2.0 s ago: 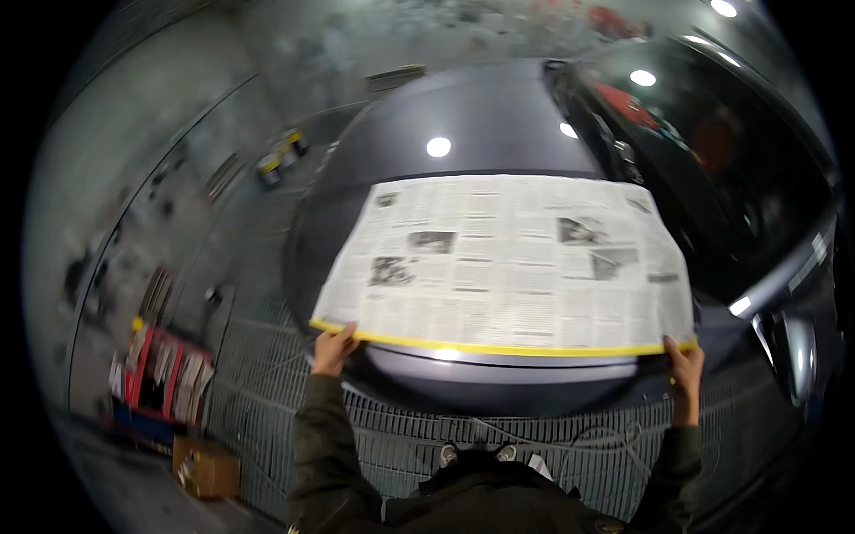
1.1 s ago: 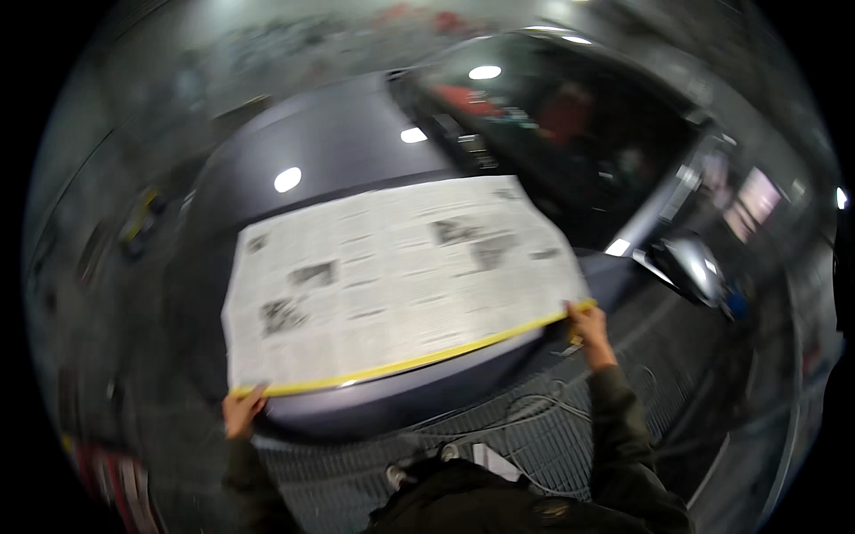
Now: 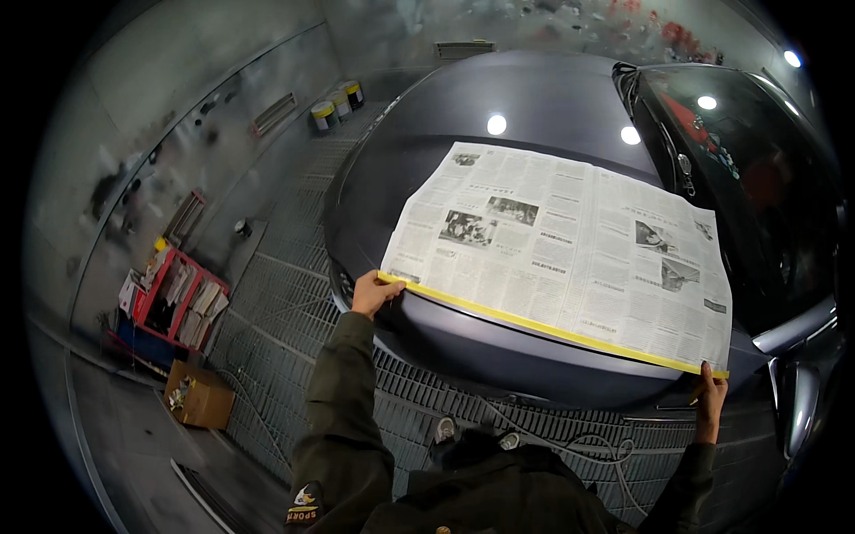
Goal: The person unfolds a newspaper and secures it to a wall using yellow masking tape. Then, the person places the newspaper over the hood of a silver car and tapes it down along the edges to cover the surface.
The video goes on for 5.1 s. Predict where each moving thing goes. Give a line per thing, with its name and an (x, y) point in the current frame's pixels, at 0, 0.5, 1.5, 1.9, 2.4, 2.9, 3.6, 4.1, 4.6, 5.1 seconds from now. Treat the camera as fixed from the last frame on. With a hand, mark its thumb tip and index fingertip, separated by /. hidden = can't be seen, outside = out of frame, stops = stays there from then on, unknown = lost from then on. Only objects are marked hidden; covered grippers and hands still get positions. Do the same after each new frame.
newspaper sheet with yellow taped edge: (577, 247) (575, 248) (571, 244) (570, 244) (570, 245) (569, 248) (573, 256) stops
yellow masking tape roll: (696, 398) (700, 406) (707, 422) (699, 429) (710, 422) (719, 415) (720, 405) (714, 406) (711, 398) (704, 396)
left hand: (402, 284)/(396, 279) (404, 278)/(398, 280) (405, 272)/(401, 275) (405, 269)/(396, 266) (405, 276)/(401, 271) (413, 285)/(412, 277) (427, 295)/(428, 286) (451, 303)/(452, 296) (483, 313)/(483, 307) (513, 321)/(514, 315)
right hand: (706, 364)/(700, 374) (714, 374)/(709, 383) (723, 399)/(715, 410) (718, 403)/(712, 412) (722, 404)/(715, 416) (737, 389)/(730, 400) (733, 381)/(727, 391) (726, 379)/(721, 389) (718, 370)/(715, 380) (712, 370)/(708, 377)

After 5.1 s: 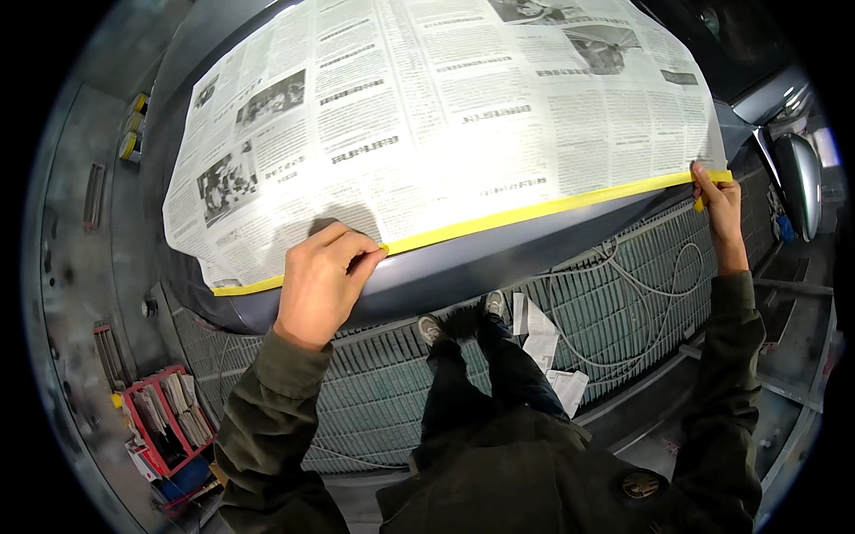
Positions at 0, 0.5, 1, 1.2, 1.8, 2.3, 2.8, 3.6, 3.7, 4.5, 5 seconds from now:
newspaper sheet with yellow taped edge: (407, 107) (420, 105) (446, 90) (466, 93) (505, 85) (559, 70) (579, 69) (552, 64) (556, 63) (617, 77) (623, 81)
yellow masking tape roll: (699, 202) (694, 194) (714, 164) (714, 163) (709, 166) (706, 168) (721, 155) (708, 173) stops
left hand: (374, 254)/(369, 247) (440, 235)/(434, 227) (489, 220)/(482, 214) (513, 213)/(506, 209) (582, 190)/(577, 186) (604, 183)/(602, 177) (535, 193)/(530, 189) (593, 190)/(594, 185) (596, 189)/(597, 184) (600, 183)/(597, 176) (621, 176)/(618, 170)
right hand: (696, 165)/(692, 174) (688, 159)/(684, 172) (681, 157)/(676, 166) (678, 157)/(673, 168) (671, 159)/(668, 162) (670, 162)/(667, 166) (690, 157)/(685, 167) (669, 170)/(669, 171) (668, 170)/(669, 172) (680, 164)/(677, 174) (677, 164)/(675, 171)

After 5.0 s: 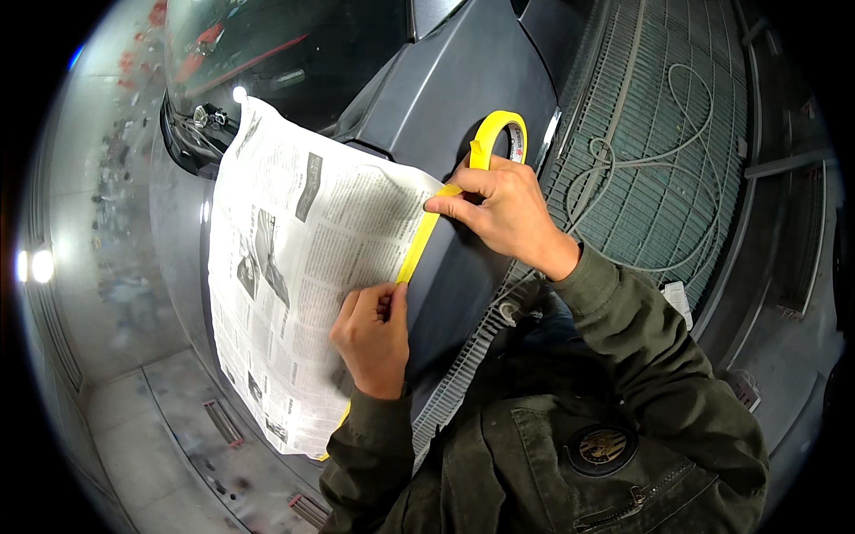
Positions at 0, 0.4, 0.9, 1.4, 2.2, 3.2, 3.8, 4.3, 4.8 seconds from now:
newspaper sheet with yellow taped edge: (294, 287) (291, 284) (332, 329) (343, 344) (343, 333) (351, 323) (355, 333) (354, 336) (363, 333)
yellow masking tape roll: (500, 142) (497, 141) (511, 331) hidden hidden (388, 362) (392, 349) (392, 335) (397, 327)
left hand: (399, 289)/(391, 291) (404, 276)/(396, 279) (401, 225)/(411, 180) (393, 246)/(373, 227) (397, 218)/(362, 210) (382, 206)/(354, 213) (377, 207)/(349, 222) (369, 211)/(346, 230) (370, 212)/(350, 235)
right hand: (432, 211)/(454, 198) (426, 212)/(439, 192) (495, 331)/(508, 312) (390, 353)/(404, 281) (381, 348)/(400, 273) (381, 324)/(403, 244) (387, 311)/(404, 229) (387, 299)/(397, 218) (391, 294)/(395, 205)

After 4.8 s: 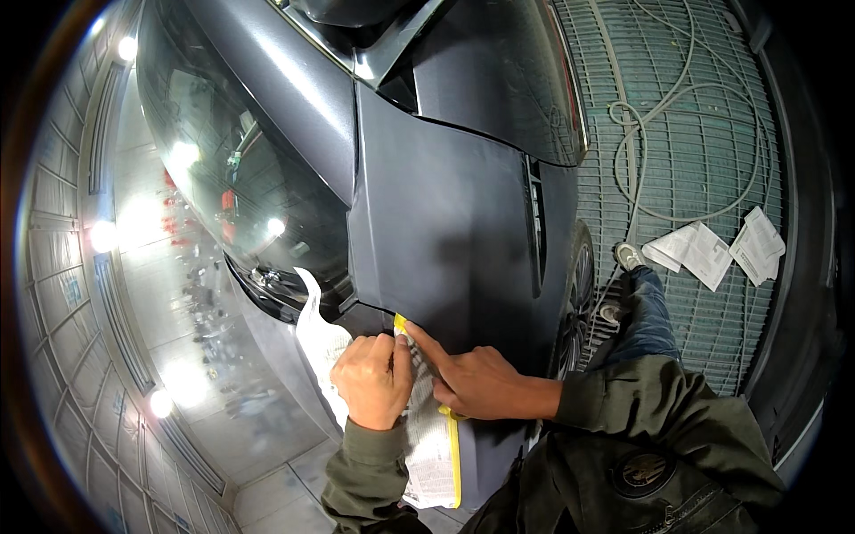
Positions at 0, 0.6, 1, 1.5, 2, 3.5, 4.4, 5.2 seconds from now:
newspaper sheet with yellow taped edge: (421, 427) (421, 435) (395, 422) (406, 397) (417, 417) (415, 390) (409, 360) (380, 389)
yellow masking tape roll: (453, 411) (449, 407) (501, 431) (538, 314) (483, 274) (445, 271) hidden (446, 265)
left hand: (399, 338)/(390, 361) (404, 350)/(392, 359) (375, 381)/(364, 367) (369, 328)/(362, 322) (384, 375)/(374, 367) (346, 313)/(337, 309) (371, 306)/(365, 297) (377, 309)/(366, 307)
right hand: (445, 385)/(420, 320) (436, 375)/(405, 312) (474, 403)/(451, 339) (527, 322)/(514, 301) (460, 318)/(426, 302) (409, 334)/(412, 319) (418, 317)/(420, 303) (415, 331)/(413, 317)

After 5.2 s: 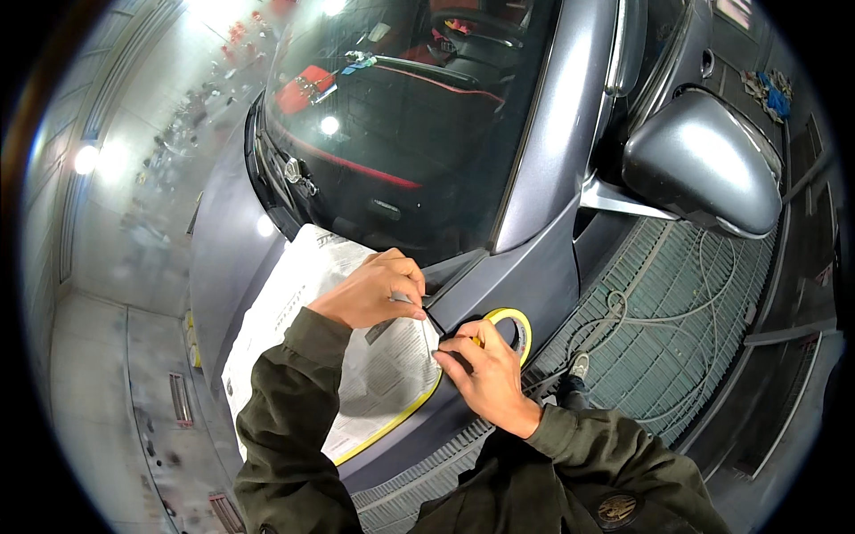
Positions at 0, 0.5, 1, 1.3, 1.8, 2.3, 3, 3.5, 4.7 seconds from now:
newspaper sheet with yellow taped edge: (314, 354) (310, 331) (307, 331) (307, 345) (297, 355) stops
yellow masking tape roll: (504, 336) (500, 339) (500, 336) (505, 336) (461, 320) (431, 307) (435, 318) (427, 323) (487, 389)
left hand: (421, 319)/(412, 309) (424, 306)/(413, 297) (420, 303)/(408, 289) (418, 311)/(411, 304) (420, 312)/(419, 295) (442, 330)/(426, 285) (434, 328)/(428, 304) (413, 328)/(412, 316) (421, 311)/(403, 297)
right hand: (440, 358)/(448, 348) (444, 342)/(454, 335) (446, 341)/(455, 334) (449, 344)/(461, 335) (473, 345)/(455, 282) (439, 335)/(386, 281) (438, 346)/(386, 285) (430, 356)/(377, 288) (451, 347)/(448, 362)

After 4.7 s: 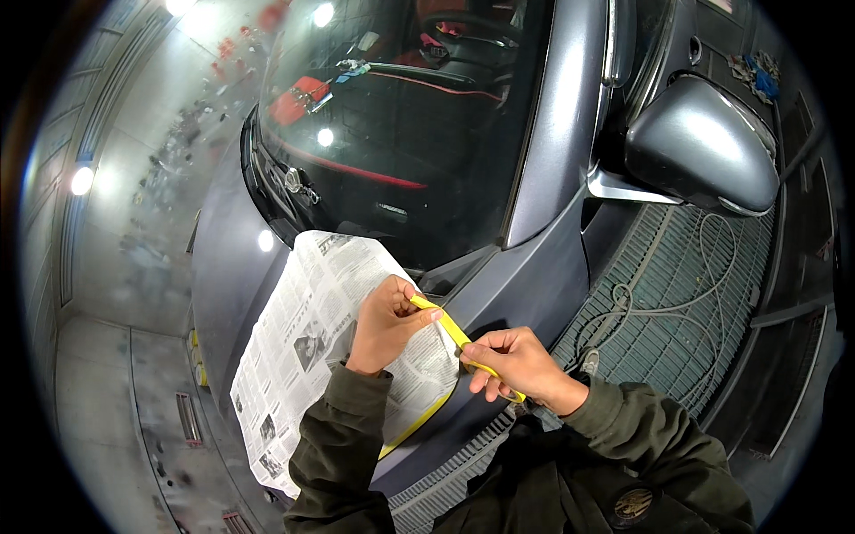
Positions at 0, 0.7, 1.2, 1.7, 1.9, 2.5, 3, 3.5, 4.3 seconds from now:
yellow masking tape roll: (505, 387) (496, 393) (494, 392) (493, 389) (492, 388) (491, 388) (486, 387) (473, 392) (487, 413)
left hand: (433, 313)/(414, 300) (430, 315)/(409, 304) (431, 312)/(409, 304) (434, 313)/(411, 298) (430, 303)/(407, 288) (436, 330)/(442, 321) (419, 345)/(450, 332) (413, 342)/(446, 331) (414, 363)/(439, 346)
right hand: (467, 347)/(464, 363) (462, 346)/(459, 364) (464, 342)/(461, 363) (465, 342)/(461, 362) (464, 341)/(460, 362) (464, 341)/(460, 362) (464, 345)/(455, 362) (473, 348)/(456, 360) (487, 374)/(472, 387)

